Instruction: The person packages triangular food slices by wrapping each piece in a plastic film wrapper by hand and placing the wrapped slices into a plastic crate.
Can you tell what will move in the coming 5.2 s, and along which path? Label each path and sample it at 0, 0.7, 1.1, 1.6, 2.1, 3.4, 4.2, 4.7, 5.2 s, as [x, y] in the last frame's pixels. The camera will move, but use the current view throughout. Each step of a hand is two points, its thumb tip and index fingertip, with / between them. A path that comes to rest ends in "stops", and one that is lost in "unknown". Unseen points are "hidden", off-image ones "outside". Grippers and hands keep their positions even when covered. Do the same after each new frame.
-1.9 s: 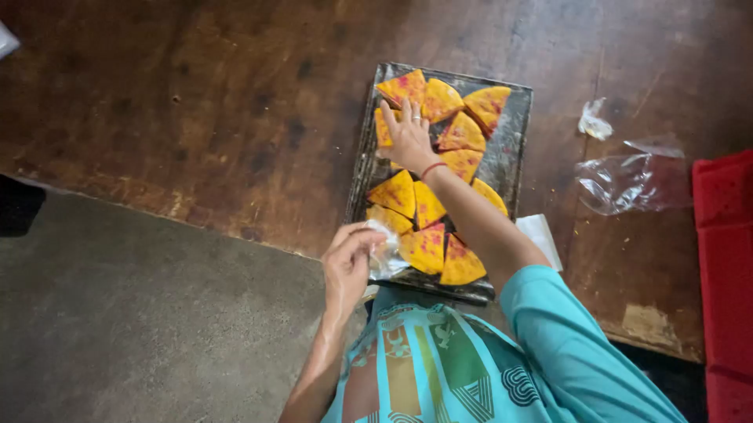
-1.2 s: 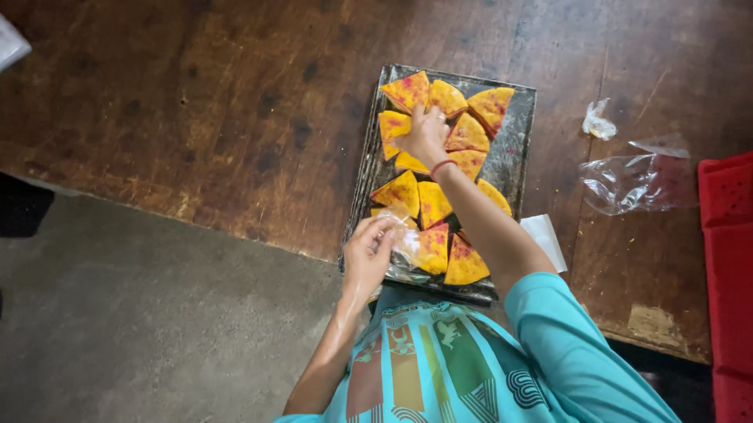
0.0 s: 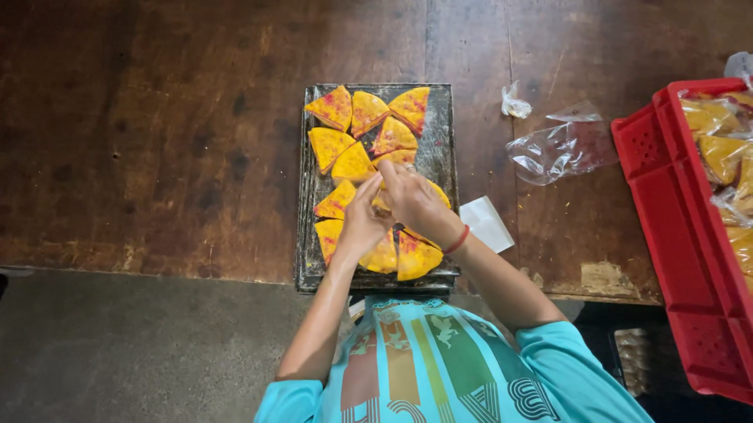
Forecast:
yellow triangular food slice: [382, 202] [396, 213] [392, 216] [377, 238] [395, 192] [414, 223] [448, 225] [561, 209] [672, 269]
clear plastic wrapper: [380, 209] [396, 215] [394, 212] [376, 223] [398, 181] [409, 208] [451, 212] [550, 219] [682, 261]
clear plastic wrapper: hidden hidden hidden hidden hidden hidden hidden [523, 259] [646, 300]
left hand: [392, 214]/[384, 172] [404, 212]/[399, 167] [403, 210]/[406, 161] [382, 199]/[385, 164] [384, 188]/[378, 165] [402, 199]/[401, 192] [449, 183]/[454, 185] [541, 212]/[540, 209] [699, 258]/[703, 255]
right hand: [385, 191]/[385, 180] [398, 197]/[399, 189] [392, 191]/[388, 180] [392, 212]/[384, 176] [423, 189]/[428, 185] [408, 184]/[402, 181] [459, 188]/[463, 176] [572, 217]/[579, 211] [669, 266]/[680, 246]

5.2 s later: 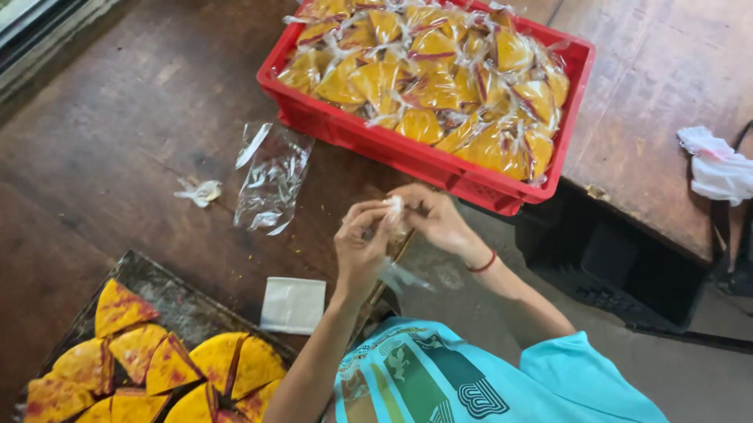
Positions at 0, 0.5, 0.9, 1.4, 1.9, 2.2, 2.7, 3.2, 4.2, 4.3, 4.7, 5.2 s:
yellow triangular food slice: [398, 226] [540, 83] [543, 65] [555, 49] [512, 47] hidden hidden hidden hidden hidden hidden hidden
clear plastic wrapper: [395, 214] [532, 65] [537, 56] [550, 38] [511, 37] hidden hidden hidden hidden hidden hidden hidden
clear plastic wrapper: [402, 277] [362, 279] [352, 300] [347, 295] [354, 295] [345, 305] [325, 277] [316, 321] [306, 348] [295, 338] [249, 336] [250, 353]
left hand: [392, 215]/[393, 207] [333, 233]/[334, 222] [317, 256]/[317, 248] [321, 253]/[322, 245] [327, 253]/[328, 246] [319, 263]/[320, 255] [313, 277]/[297, 245] [279, 325]/[264, 299] [270, 344]/[259, 328] [257, 332]/[243, 317] [221, 337]/[204, 315] [225, 384]/[221, 374]
right hand: [401, 215]/[390, 196] [536, 48]/[530, 51] [525, 43]/[541, 23] [558, 15]/outside [502, 42]/[520, 19] [491, 33]/[515, 4] [447, 85]/[454, 52] [403, 88]/[406, 56] [390, 84]/[369, 78] [396, 84]/[375, 78] [272, 303]/[250, 298] [238, 321]/[243, 319]

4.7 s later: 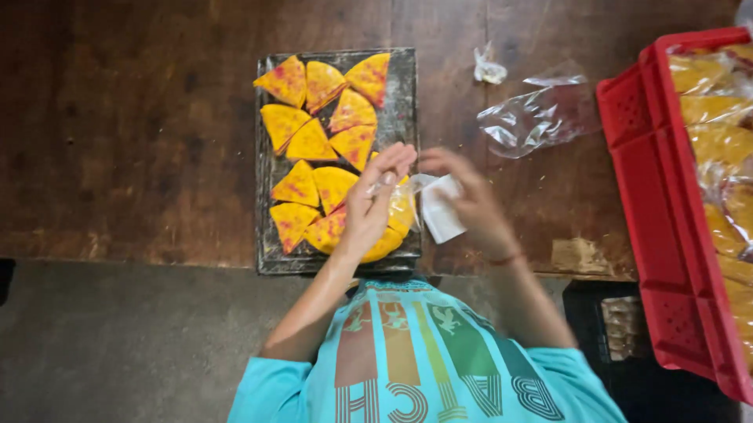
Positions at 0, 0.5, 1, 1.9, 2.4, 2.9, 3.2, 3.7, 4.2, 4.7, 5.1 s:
yellow triangular food slice: [369, 76] [369, 76] [369, 76] [371, 73] [373, 68] [297, 150] [298, 170] [316, 188] [325, 185] [326, 183] [336, 175]
clear plastic wrapper: [406, 194] [376, 201] [353, 208] [290, 193] [278, 182] [293, 177] [304, 180] [318, 188] [321, 179] [326, 170] [338, 169]
left hand: [393, 172]/[401, 145] [341, 197]/[345, 188] [352, 208]/[355, 198] [285, 222]/[288, 207] [299, 205]/[277, 181] [306, 179]/[280, 145] [319, 180]/[291, 139] [331, 192]/[310, 146] [329, 195]/[311, 151] [312, 157]/[306, 152] [316, 188]/[313, 175]
right hand: [437, 193]/[432, 173] [398, 174]/[400, 176] [358, 216]/[359, 210] [364, 101]/[367, 61] [382, 68]/[398, 53] [314, 153]/[316, 135] [317, 180]/[302, 160] [337, 190]/[319, 158] [341, 184]/[332, 180] [341, 153]/[344, 161] [363, 181]/[350, 174]

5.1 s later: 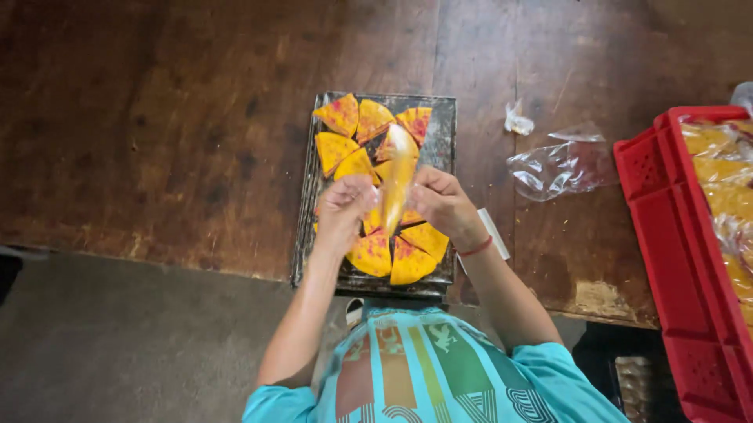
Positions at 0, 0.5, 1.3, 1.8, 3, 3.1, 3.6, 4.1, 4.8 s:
yellow triangular food slice: [397, 182] [374, 242] [401, 244] [419, 260] [472, 250] [476, 243] hidden hidden hidden
clear plastic wrapper: [397, 179] [378, 224] [404, 227] [428, 240] [480, 255] [481, 254] hidden hidden hidden
clear plastic wrapper: hidden hidden hidden hidden hidden hidden hidden [476, 234] [487, 221]
left hand: [373, 195]/[372, 183] [378, 208]/[385, 213] [404, 218]/[401, 217] [425, 235]/[424, 236] [467, 257]/[462, 260] [469, 262]/[466, 261] [454, 265]/[456, 257] [434, 260]/[436, 251] [477, 213]/[474, 201]
right hand: [418, 190]/[408, 183] [390, 227]/[387, 223] [410, 228]/[411, 223] [435, 240]/[437, 230] [492, 259]/[497, 249] [503, 253]/[503, 248] [575, 220]/[575, 216] [497, 235]/[497, 229] [504, 222]/[509, 220]

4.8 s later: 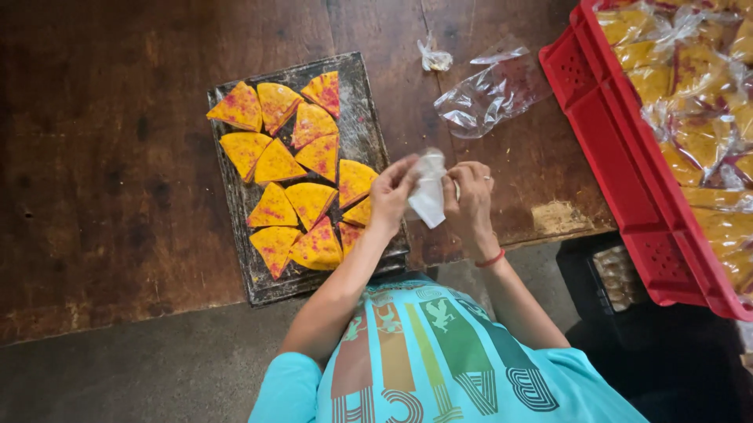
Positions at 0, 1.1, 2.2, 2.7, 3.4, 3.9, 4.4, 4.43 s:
yellow triangular food slice: [237, 107] [237, 107] [237, 107] [237, 107] [252, 105] [275, 165] [302, 175] [304, 180]
clear plastic wrapper: [428, 179] [337, 212] [337, 229] [323, 234] [296, 197] [309, 197] [307, 186] [309, 188]
left hand: [418, 172]/[414, 158] [303, 207]/[297, 191] [329, 202]/[339, 200] [298, 214]/[296, 212] [283, 206]/[281, 189] [311, 181]/[292, 149] [308, 176]/[297, 133] [308, 178]/[300, 134]
right hand: [443, 178]/[447, 174] [357, 159]/[369, 177] [335, 208]/[335, 199] [337, 193]/[337, 194] [263, 110]/[252, 92] [309, 179]/[277, 161] [337, 192]/[310, 187] [337, 193]/[311, 187]

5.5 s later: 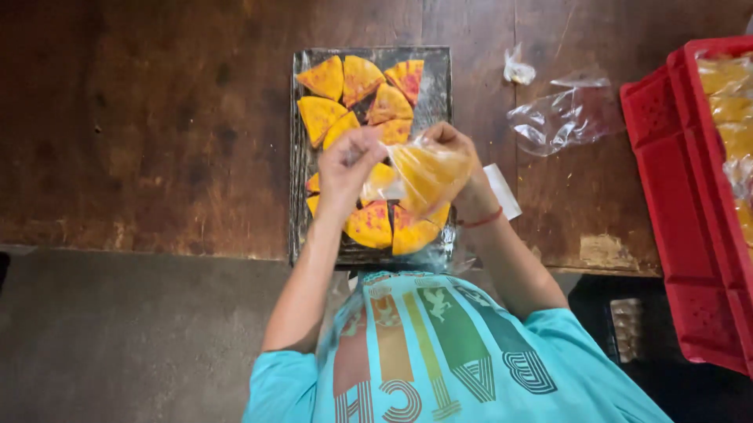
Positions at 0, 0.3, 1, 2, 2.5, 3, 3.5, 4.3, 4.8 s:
yellow triangular food slice: [426, 174] [374, 185] [403, 181] outside hidden hidden hidden hidden hidden
clear plastic wrapper: [418, 170] [377, 169] [398, 162] outside hidden hidden hidden hidden hidden
clear plastic wrapper: [433, 254] [433, 254] [433, 254] [443, 253] [448, 197] [424, 184] [425, 193] [409, 219] [379, 186]
left hand: [383, 150]/[378, 137] [375, 145]/[377, 157] [397, 155]/[391, 156] [451, 233]/[452, 233] [436, 174]/[439, 176] [381, 172]/[394, 170] [400, 189]/[406, 192] [390, 204]/[393, 207] [359, 182]/[351, 181]
right hand: [428, 149]/[424, 148] [397, 175]/[392, 170] [405, 169]/[403, 161] [707, 159]/[705, 159] [484, 162]/[475, 171] [459, 157]/[448, 164] [478, 138]/[493, 121] [424, 187]/[429, 184] [418, 171]/[422, 168]

